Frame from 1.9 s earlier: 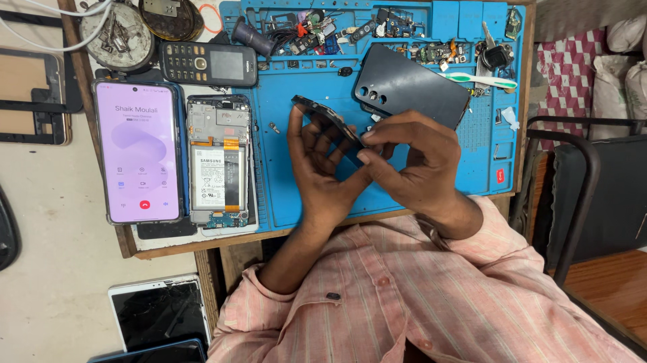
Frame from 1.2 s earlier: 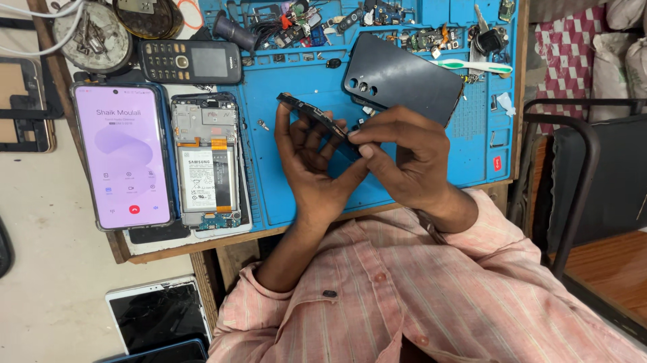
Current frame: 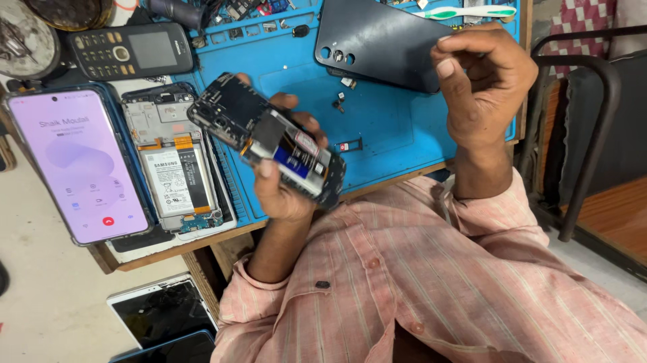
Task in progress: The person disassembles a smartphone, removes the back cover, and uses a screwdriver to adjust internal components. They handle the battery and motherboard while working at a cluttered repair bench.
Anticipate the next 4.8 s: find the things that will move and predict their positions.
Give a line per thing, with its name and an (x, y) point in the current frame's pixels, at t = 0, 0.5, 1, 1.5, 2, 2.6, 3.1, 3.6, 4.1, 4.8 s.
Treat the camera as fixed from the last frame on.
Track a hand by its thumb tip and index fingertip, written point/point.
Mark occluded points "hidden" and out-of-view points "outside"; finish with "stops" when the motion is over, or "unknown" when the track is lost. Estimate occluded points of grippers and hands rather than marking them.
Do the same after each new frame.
opened smartphone with blue battery sticker: (267, 140) (280, 137) (293, 139) (302, 133) (300, 136) (277, 118) (263, 133) (262, 133) (272, 132) (265, 212)
dark phone back cover: (382, 42) (397, 32) (409, 30) (411, 36) (403, 41) (382, 49) (415, 47) (452, 44) (405, 56) (395, 76)
left hand: (271, 159)/(242, 86) (277, 150)/(261, 62) (295, 148)/(248, 55) (300, 130)/(274, 41) (297, 119)/(275, 49) (296, 141)/(239, 78) (272, 157)/(243, 121) (269, 161)/(235, 129) (263, 167)/(249, 146) (258, 231)/(247, 214)
right hand: (443, 55)/(449, 43) (404, 101)/(422, 19) (414, 95)/(439, 17) (414, 102)/(438, 26) (408, 95)/(425, 23) (390, 114)/(400, 30) unknown

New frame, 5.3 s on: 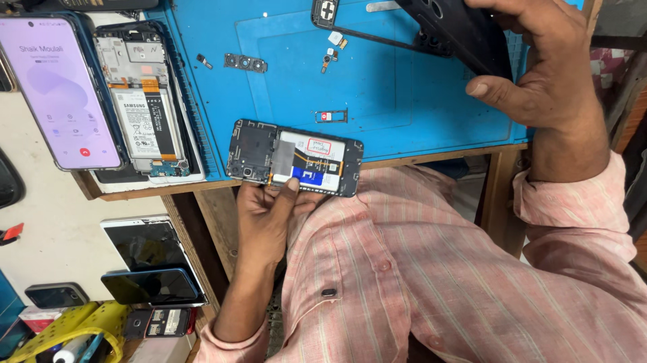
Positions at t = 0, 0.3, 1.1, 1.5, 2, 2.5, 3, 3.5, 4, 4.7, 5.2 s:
opened smartphone with blue battery sticker: (294, 158) (297, 148) (307, 115) (319, 119) stops
dark phone back cover: (457, 32) (437, 39) (436, 37) (436, 35) (451, 29) (434, 46) (426, 40) (432, 37) (431, 55) (436, 104) (434, 102)
left hand: (293, 178)/(294, 167) (297, 172)/(290, 155) (308, 145)/(308, 131) (310, 179)/(312, 151) (313, 202)/(316, 180) (277, 166)/(249, 130) (406, 104)/(354, 95) (359, 178)/(364, 134) (273, 160)/(276, 108) (255, 159)/(251, 91) (264, 150)/(266, 79)
right hand: (464, 93)/(483, 11) (446, 105)/(466, 18) (442, 116)/(467, 20) (436, 111)/(467, 21) (442, 98)/(479, 15) (440, 109)/(469, 31) (435, 103)/(457, 40) (434, 104)/(463, 34) (435, 114)/(461, 43) (446, 143)/(461, 85) (522, 45)/outside

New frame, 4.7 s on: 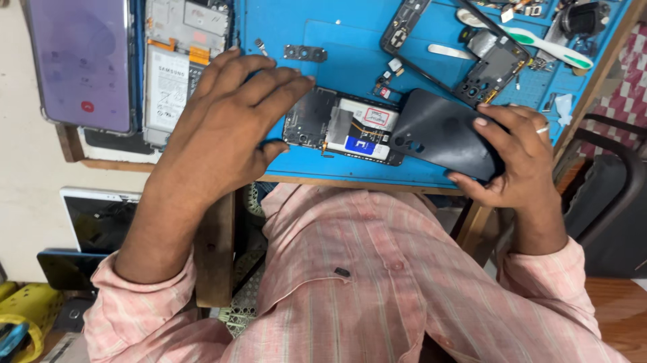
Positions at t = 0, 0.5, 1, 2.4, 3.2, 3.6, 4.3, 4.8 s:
yellow and black screwdriver: hidden hidden (544, 51) (598, 17) (540, 50) (568, 51) (570, 55) (549, 43)
left hand: (282, 149)/(307, 82) (296, 142)/(322, 74) (300, 142)/(328, 77) (368, 163)/(390, 117) (108, 46)/outside (99, 0)/outside outside (70, 15)/outside
right hand: (449, 171)/(475, 123) (524, 102)/(553, 66) (544, 51)/(551, 44) (606, 48)/(615, 28) (548, 63)/(567, 44) (570, 79)/(590, 60) (575, 83)/(586, 68) (555, 66)/(577, 59)

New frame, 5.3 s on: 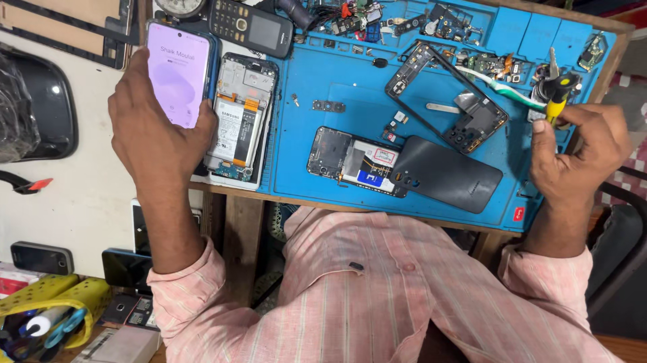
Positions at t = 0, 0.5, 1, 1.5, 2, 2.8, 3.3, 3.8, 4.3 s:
yellow and black screwdriver: (555, 105) (578, 111) (570, 117) (484, 151) (391, 160) (376, 188) (374, 196) (366, 197) hidden
left hand: (203, 105)/(139, 47) (158, 126)/(129, 91) (178, 134)/(147, 102) (190, 145)/(161, 123) (348, 192)/(350, 150) (356, 189)/(355, 137) (355, 188)/(352, 135) (357, 189)/(350, 135) (356, 189)/(342, 130)
right hand: (544, 130)/(558, 123) (559, 135)/(573, 126) (544, 132)/(563, 125) (452, 165)/(529, 134) (376, 169)/(410, 148) (366, 193)/(391, 184) (372, 206)/(385, 201) (365, 221)/(380, 207) (366, 211)/(374, 203)

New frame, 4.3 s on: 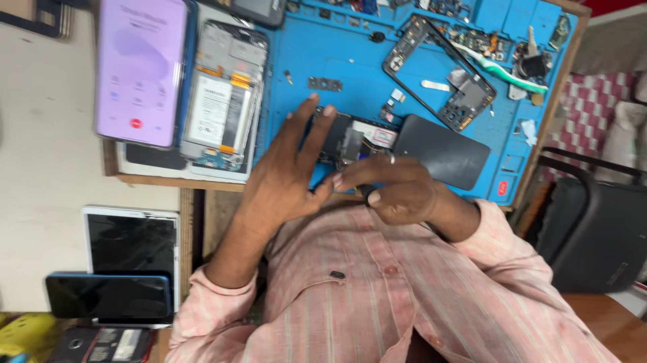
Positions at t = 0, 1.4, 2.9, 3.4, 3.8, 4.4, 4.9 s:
yellow and black screwdriver: hidden hidden hidden (397, 110) (488, 64) (483, 79) (499, 83)
left hand: (337, 173)/(326, 107) (192, 139)/(78, 65) (329, 135)/(334, 98) (307, 138)/(288, 107) (345, 134)/(339, 110) (337, 129)/(340, 116) (332, 144)/(339, 131)
right hand: (352, 197)/(367, 189) (348, 170)/(367, 168) (351, 160)/(361, 148) (380, 125)/(428, 99) (466, 78)/(538, 53) (465, 90)/(539, 60) (483, 92)/(555, 71)

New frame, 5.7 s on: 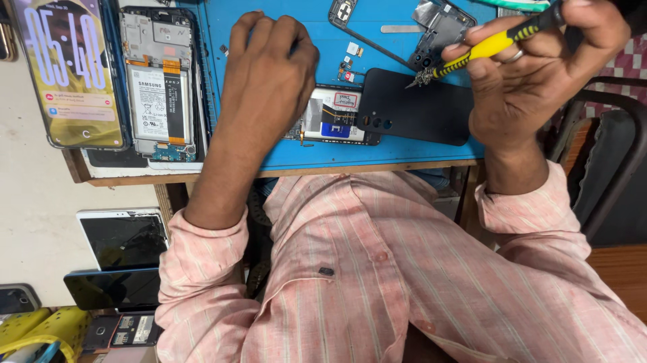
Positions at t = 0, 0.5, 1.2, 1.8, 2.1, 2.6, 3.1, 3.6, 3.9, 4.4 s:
yellow and black screwdriver: (489, 46) (349, 55) (281, 70) hidden hidden hidden hidden (234, 70) (239, 75) (231, 68)
black phone midframe: (401, 24) (401, 24) (401, 24) (401, 24) (401, 24) (401, 24) (401, 24) (401, 24) (408, 9) outside
left hand: (302, 60)/(303, 60) (245, 105)/(240, 94) (280, 139)/(252, 92) (260, 108)/(222, 50) (279, 102)/(244, 22) (276, 99)/(261, 41) (269, 92)/(277, 55) (272, 69)/(263, 56) stops
right hand: (470, 57)/(559, 12) (348, 68)/(378, 19) (288, 83)/(299, 45) (260, 106)/(246, 78) (282, 118)/(273, 94) (289, 131)/(270, 111) (276, 117)/(251, 100) (360, 78)/(354, 14) (497, 24)/outside outside

